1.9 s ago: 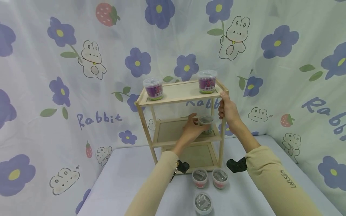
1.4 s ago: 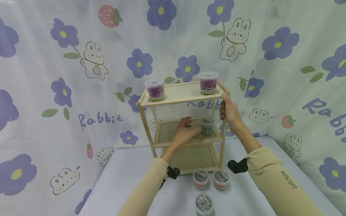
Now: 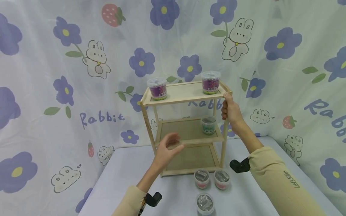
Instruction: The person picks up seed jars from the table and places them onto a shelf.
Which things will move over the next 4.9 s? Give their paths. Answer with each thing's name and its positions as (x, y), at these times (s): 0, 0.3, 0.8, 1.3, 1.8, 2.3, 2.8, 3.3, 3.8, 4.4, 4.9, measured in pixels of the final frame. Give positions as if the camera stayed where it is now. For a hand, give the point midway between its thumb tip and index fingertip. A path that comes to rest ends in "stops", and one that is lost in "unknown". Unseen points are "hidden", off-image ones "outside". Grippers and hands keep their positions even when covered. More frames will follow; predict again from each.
green-labeled seed jar: (205, 204) (205, 204) (205, 204) (205, 204) (205, 204) (205, 204) (205, 204) (206, 203) (206, 203) (205, 202) (201, 195)
left hand: (175, 141) (174, 148) (177, 162) (183, 176) (191, 187) (198, 195) (204, 200) (206, 202) (206, 202) (206, 201) (203, 195)

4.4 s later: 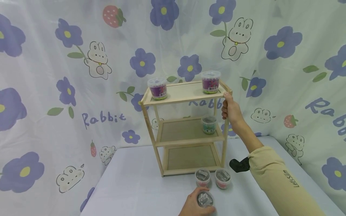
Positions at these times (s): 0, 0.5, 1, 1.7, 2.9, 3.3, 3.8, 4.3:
green-labeled seed jar: (205, 201) (202, 194) (195, 180) (185, 161) (174, 125) (172, 126) stops
left hand: (206, 200) (203, 194) (196, 178) (186, 158) (171, 118) (168, 119) stops

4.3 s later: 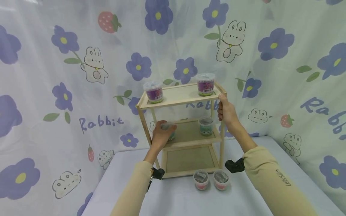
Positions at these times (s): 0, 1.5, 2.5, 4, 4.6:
left hand: (165, 123) (164, 118) (167, 122) (183, 165) (188, 172)

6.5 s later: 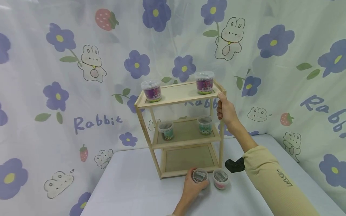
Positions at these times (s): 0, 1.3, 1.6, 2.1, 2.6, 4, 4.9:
red-labeled seed jar: (200, 178) (200, 178) (198, 178) (196, 169) (194, 158) (203, 156) (203, 156)
left hand: (197, 175) (198, 175) (196, 174) (193, 167) (192, 155) (201, 153) (196, 154)

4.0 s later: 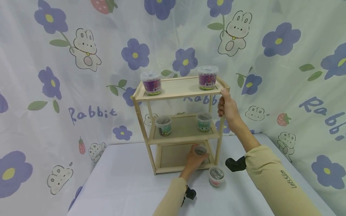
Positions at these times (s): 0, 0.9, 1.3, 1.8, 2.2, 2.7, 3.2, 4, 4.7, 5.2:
red-labeled seed jar: (216, 176) (216, 176) (216, 176) (216, 176) (216, 176) (216, 176) (216, 176) (215, 175) (211, 175) (204, 171)

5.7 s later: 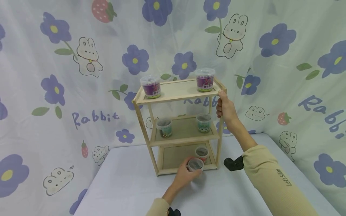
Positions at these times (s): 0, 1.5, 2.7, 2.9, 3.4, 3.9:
red-labeled seed jar: (195, 166) (171, 155) stops
left hand: (193, 165) (166, 152) (165, 155) (165, 154) (165, 152) (164, 159)

